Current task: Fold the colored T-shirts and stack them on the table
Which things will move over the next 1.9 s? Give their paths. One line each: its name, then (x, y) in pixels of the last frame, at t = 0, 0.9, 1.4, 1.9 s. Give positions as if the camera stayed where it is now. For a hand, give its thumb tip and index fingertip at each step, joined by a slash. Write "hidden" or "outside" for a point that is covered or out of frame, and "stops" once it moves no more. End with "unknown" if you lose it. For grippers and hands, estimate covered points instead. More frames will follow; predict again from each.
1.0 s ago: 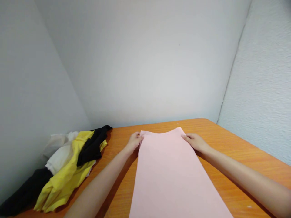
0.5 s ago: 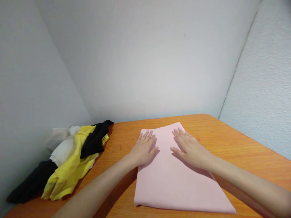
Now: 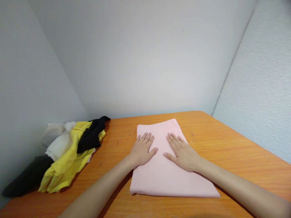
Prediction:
pink T-shirt: (164, 160) (164, 153) (168, 174) (168, 171)
right hand: (165, 155)/(167, 137) (176, 185)/(170, 155) (195, 154)/(189, 150) (209, 184)/(211, 187)

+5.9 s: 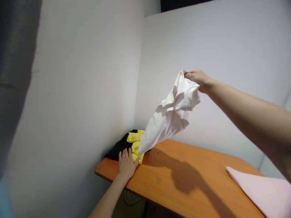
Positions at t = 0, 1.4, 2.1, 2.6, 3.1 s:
white T-shirt: (170, 115) (208, 181) (215, 171) (232, 131) (215, 165)
left hand: (137, 157)/(129, 150) (202, 157)/(196, 160) (190, 133)/(187, 138) (158, 87)/(153, 92) (159, 87)/(154, 90)
right hand: (184, 77)/(181, 81) (222, 168)/(230, 179) (275, 155)/(274, 159) outside outside

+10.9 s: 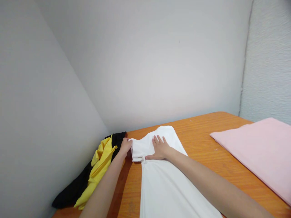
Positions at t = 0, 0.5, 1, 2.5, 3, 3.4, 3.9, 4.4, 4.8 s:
white T-shirt: (166, 173) (166, 178) (169, 183) (179, 201) (176, 200) (173, 215) (172, 207) (175, 191) (177, 205)
left hand: (133, 138)/(131, 139) (160, 150)/(158, 139) (145, 163)/(154, 154) unknown
right hand: (146, 158)/(153, 139) (150, 159)/(144, 144) (160, 151)/(160, 141) (165, 151)/(165, 141) (165, 151)/(165, 140) (165, 151)/(165, 141) (164, 151)/(164, 141) (165, 155)/(163, 140) (188, 216)/(171, 173)

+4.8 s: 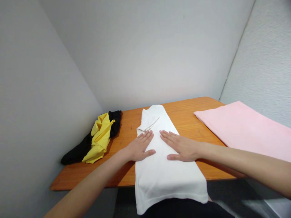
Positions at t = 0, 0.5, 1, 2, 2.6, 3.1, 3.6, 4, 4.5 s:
white T-shirt: (163, 154) (161, 155) (158, 147) (159, 163) (155, 172) (158, 133) stops
left hand: (155, 152)/(154, 135) (156, 157)/(158, 139) (155, 180)/(160, 154) (134, 195)/(139, 194) (115, 199)/(122, 190) (143, 110)/(143, 112) (141, 117)/(139, 115) (156, 144)/(156, 134) (156, 146)/(156, 135)
right hand: (169, 159)/(161, 137) (175, 171)/(162, 142) (189, 189)/(171, 155) (204, 192)/(187, 188) unknown

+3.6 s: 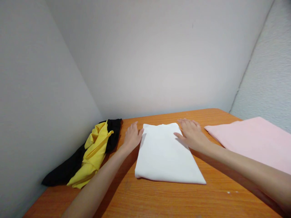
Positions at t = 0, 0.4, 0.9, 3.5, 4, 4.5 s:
white T-shirt: (164, 154) (163, 155) (165, 158) outside (270, 201) (270, 201)
left hand: (144, 130)/(141, 127) (161, 168)/(161, 153) (161, 171)/(161, 154) unknown
right hand: (175, 134)/(178, 125) (171, 177)/(170, 149) (172, 175)/(170, 150) (290, 187)/(271, 165) (155, 157)/(151, 143) (97, 153)/(91, 154)

